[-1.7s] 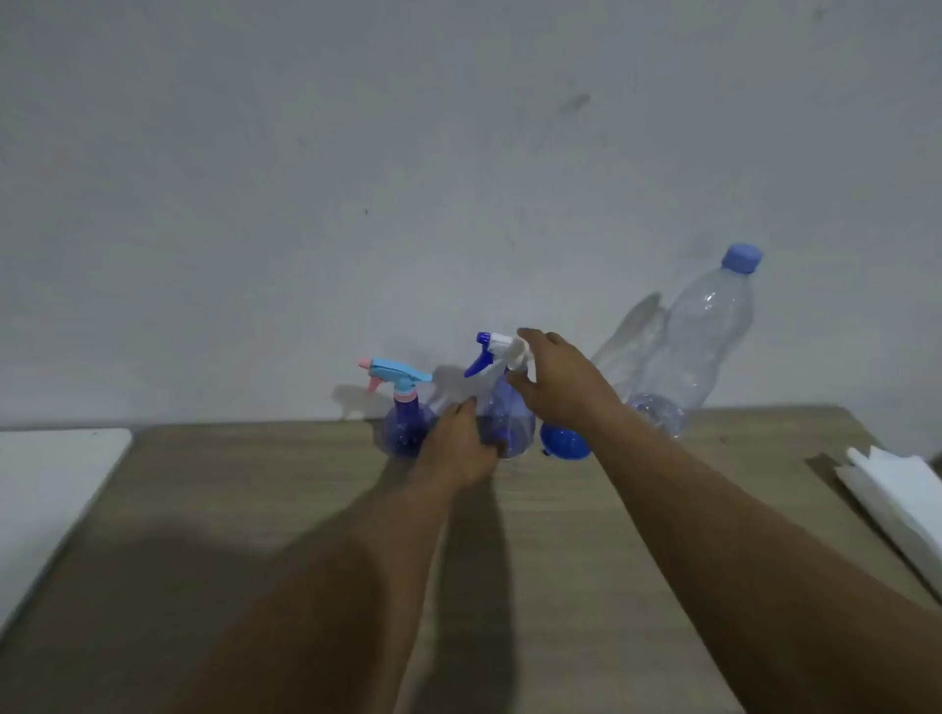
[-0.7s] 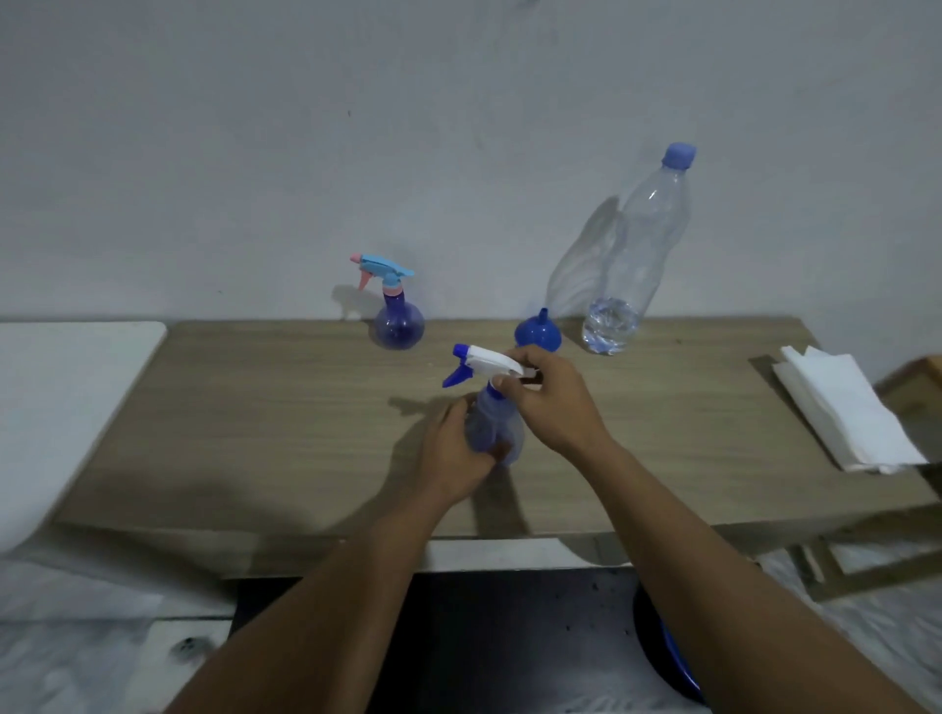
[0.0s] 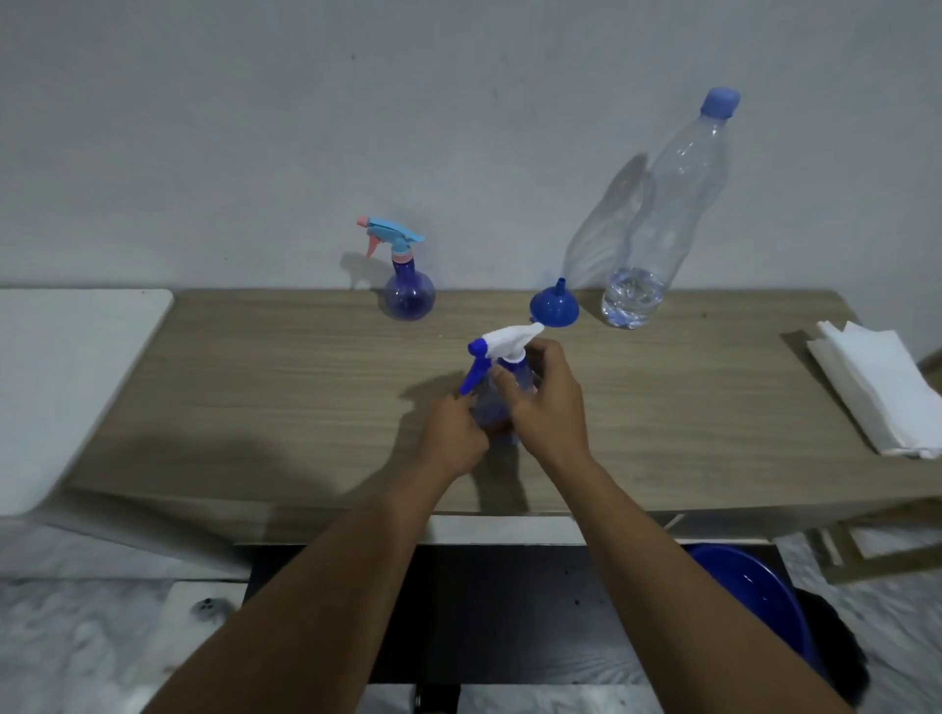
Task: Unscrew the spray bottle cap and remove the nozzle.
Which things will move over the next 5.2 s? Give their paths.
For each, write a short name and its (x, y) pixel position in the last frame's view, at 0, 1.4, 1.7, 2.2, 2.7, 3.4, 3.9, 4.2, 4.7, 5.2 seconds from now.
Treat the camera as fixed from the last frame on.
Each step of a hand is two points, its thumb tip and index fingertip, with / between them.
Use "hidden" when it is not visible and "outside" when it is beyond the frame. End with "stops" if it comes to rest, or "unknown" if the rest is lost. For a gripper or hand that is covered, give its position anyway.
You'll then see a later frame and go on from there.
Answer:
translucent blue spray bottle body: (496, 411) (490, 407) (491, 406) (490, 405) (500, 410) (492, 407) (501, 401) (504, 394) (505, 391) (506, 385)
white and blue spray nozzle with tube: (503, 345) (509, 345) (510, 344) (511, 343) (509, 346) (508, 306) (589, 214) (578, 341) (572, 403) (578, 404)
left hand: (501, 425)/(489, 396) (507, 423)/(497, 380) (503, 422)/(495, 375) (512, 420)/(498, 376) (505, 417)/(492, 384) (509, 423)/(510, 405) (509, 421)/(505, 387) (515, 424)/(502, 375) (517, 415)/(496, 360) (517, 411)/(494, 360)
right hand: (496, 368)/(514, 347) (497, 371)/(518, 348) (499, 371)/(518, 347) (505, 372)/(510, 343) (513, 383)/(531, 327) (476, 344)/(522, 281) (549, 241)/(616, 177) (564, 361)/(595, 321) (572, 420)/(591, 389) (546, 349)/(580, 313)

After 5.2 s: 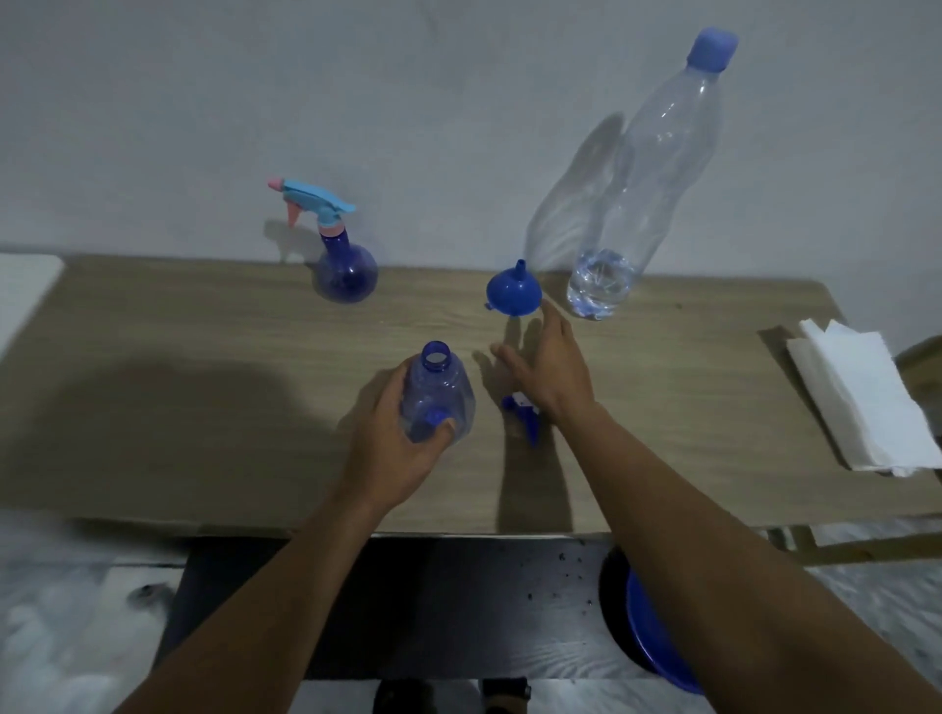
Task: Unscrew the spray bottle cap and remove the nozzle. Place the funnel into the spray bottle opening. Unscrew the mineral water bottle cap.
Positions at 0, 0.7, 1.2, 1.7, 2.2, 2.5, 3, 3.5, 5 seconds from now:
blue plastic funnel: (514, 290) (506, 297) (497, 282) (428, 312) (432, 334) stops
large clear mineral water bottle: (652, 181) (652, 181) (652, 181) (652, 181) (652, 181) (652, 181) (652, 181) (652, 181) (717, 297)
light blue bottle cap: (712, 50) (712, 50) (712, 50) (712, 50) (712, 50) (712, 50) (712, 50) (712, 50) (803, 138)
left hand: (452, 424)/(427, 363) (453, 424)/(430, 358) (452, 426)/(425, 360) (457, 423)/(430, 362) (447, 429)/(428, 372) (453, 437)/(432, 381) (441, 439)/(403, 375) (593, 380)/(573, 384) (710, 340)/(655, 283)
right hand: (496, 345)/(537, 303) (493, 310)/(522, 281) (475, 294)/(510, 242) (413, 351)/(466, 259) (396, 390)/(472, 286) (394, 376)/(465, 287) (394, 360)/(471, 277) (632, 158)/(699, 87) (770, 150)/(767, 141)

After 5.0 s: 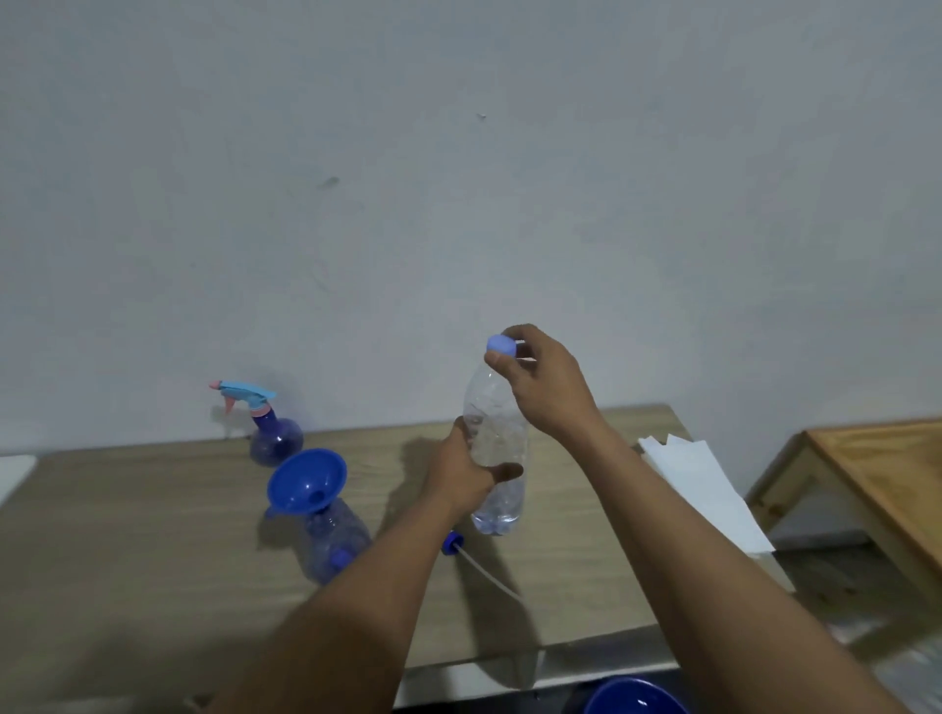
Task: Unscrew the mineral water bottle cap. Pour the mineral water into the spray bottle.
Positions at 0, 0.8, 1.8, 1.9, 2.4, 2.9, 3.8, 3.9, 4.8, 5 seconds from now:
large clear mineral water bottle: (496, 439) (496, 444) (506, 439) (506, 439) (507, 432) (508, 428) (492, 436) (479, 424) (465, 441) (475, 436)
light blue bottle cap: (500, 346) (501, 353) (512, 349) (513, 347) (571, 419) (556, 553) stops
left hand: (523, 467)/(486, 429) (524, 476)/(484, 429) (534, 475)/(495, 430) (532, 475)/(494, 428) (529, 476)/(493, 422) (532, 477)/(484, 431) (367, 492)/(279, 460) (363, 492)/(292, 459) (331, 501)/(291, 475) (329, 502)/(292, 478)
right hand: (491, 352)/(497, 344) (493, 357)/(493, 349) (493, 352)/(509, 339) (498, 354)/(506, 348) (565, 423)/(569, 408) (549, 564)/(556, 535) (469, 426)/(512, 359) (454, 413)/(490, 337) (400, 463)/(327, 416) (408, 463)/(332, 423)

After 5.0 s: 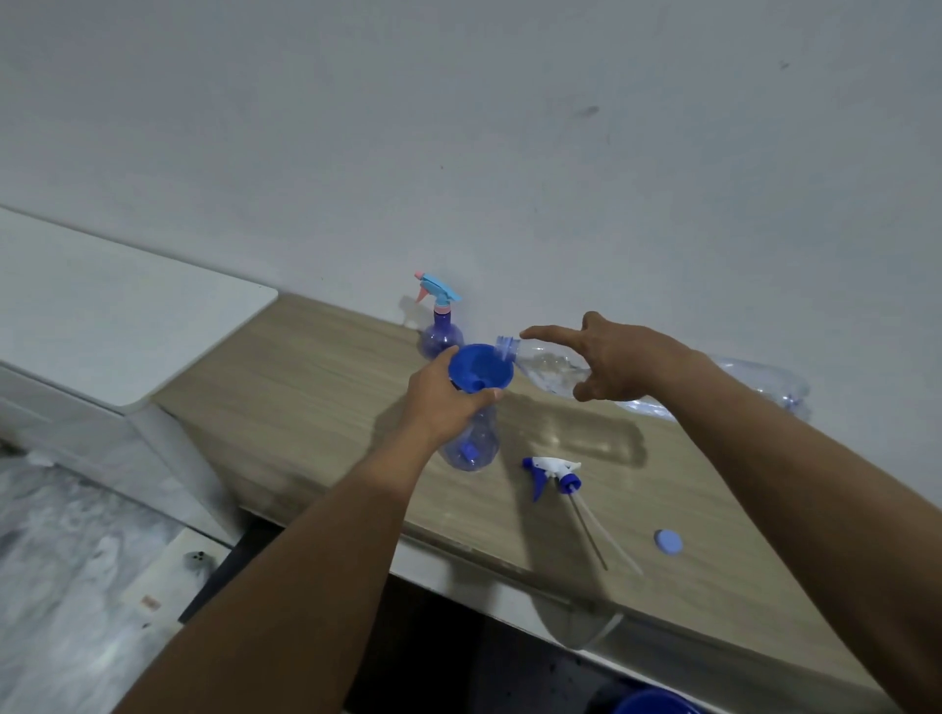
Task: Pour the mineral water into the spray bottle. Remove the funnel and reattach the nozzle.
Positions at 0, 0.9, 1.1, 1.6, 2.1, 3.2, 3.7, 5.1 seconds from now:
blue plastic funnel: (480, 369) (480, 369) (480, 369) (481, 368) (481, 368) (471, 361) (508, 349) (486, 505)
large clear mineral water bottle: (655, 383) (669, 381) (663, 385) (598, 370) (578, 346) (563, 326) stops
left hand: (501, 390)/(479, 359) (503, 389)/(480, 357) (504, 391)/(483, 359) (502, 388)/(488, 360) (500, 388)/(491, 355) (460, 397)/(476, 406) (468, 425)/(464, 402) (465, 430)/(461, 400)
right hand: (576, 386)/(525, 326) (584, 389)/(535, 333) (586, 394)/(538, 332) (576, 363)/(585, 289) (561, 348)/(624, 282) (454, 380)/(468, 315) (487, 362)/(514, 327) (547, 473)/(556, 439)

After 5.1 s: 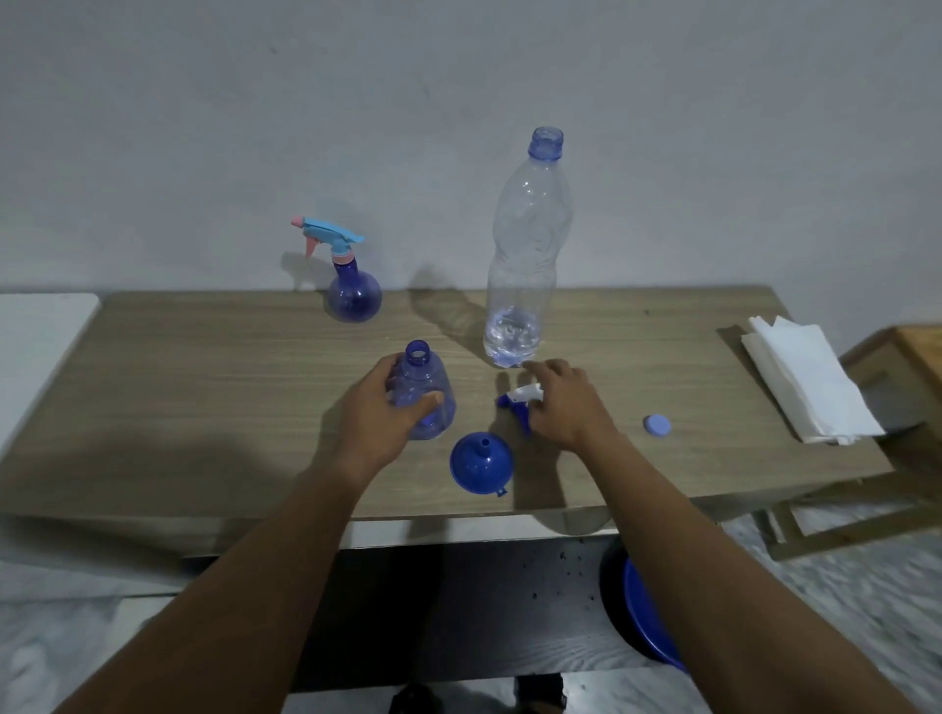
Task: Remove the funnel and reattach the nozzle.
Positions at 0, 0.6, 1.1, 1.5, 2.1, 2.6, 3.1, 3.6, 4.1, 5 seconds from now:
white and blue spray nozzle with tube: (524, 396) (531, 340) (455, 172) (420, 242) (411, 326) (413, 325) (404, 327) (430, 323) stops
right hand: (535, 407)/(528, 367) (543, 360)/(546, 331) (454, 201)/(463, 164) (413, 265)/(419, 235) (411, 341)/(404, 315) (416, 338)/(403, 306) (405, 350)/(405, 328) (403, 362)/(422, 337) stops

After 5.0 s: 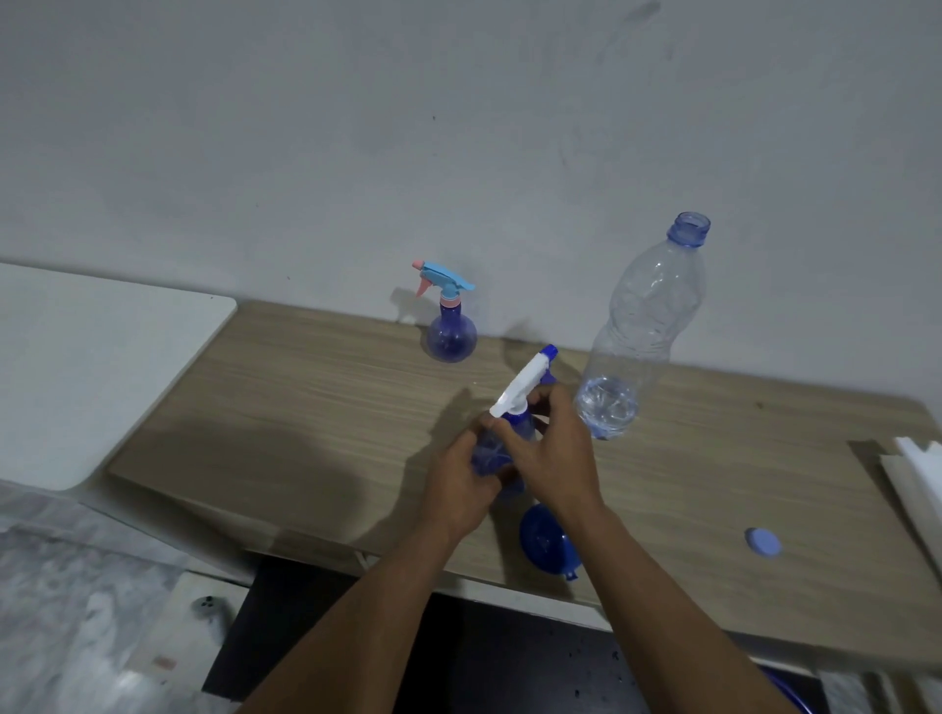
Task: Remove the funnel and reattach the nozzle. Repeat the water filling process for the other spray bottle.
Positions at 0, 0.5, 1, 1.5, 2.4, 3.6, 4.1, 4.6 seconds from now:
translucent blue spray bottle body: (495, 456) (494, 455) (495, 451) (491, 450) (541, 673) (375, 476) (344, 338) (351, 311)
white and blue spray nozzle with tube: (524, 383) (525, 384) (522, 379) (517, 369) (443, 510) (347, 355) (333, 271) (338, 246)
left hand: (510, 471)/(507, 437) (520, 468)/(510, 438) (517, 474)/(506, 443) (494, 471)/(490, 435) (324, 560)/(291, 518) (392, 489)/(371, 431) (355, 349)/(340, 312) (359, 318)/(356, 302)
right hand: (494, 415)/(518, 402) (497, 410)/(512, 405) (504, 414)/(510, 422) (487, 405)/(528, 356) (414, 555)/(427, 516) (349, 375)/(349, 383) (357, 281)/(350, 271) (356, 259)/(355, 239)

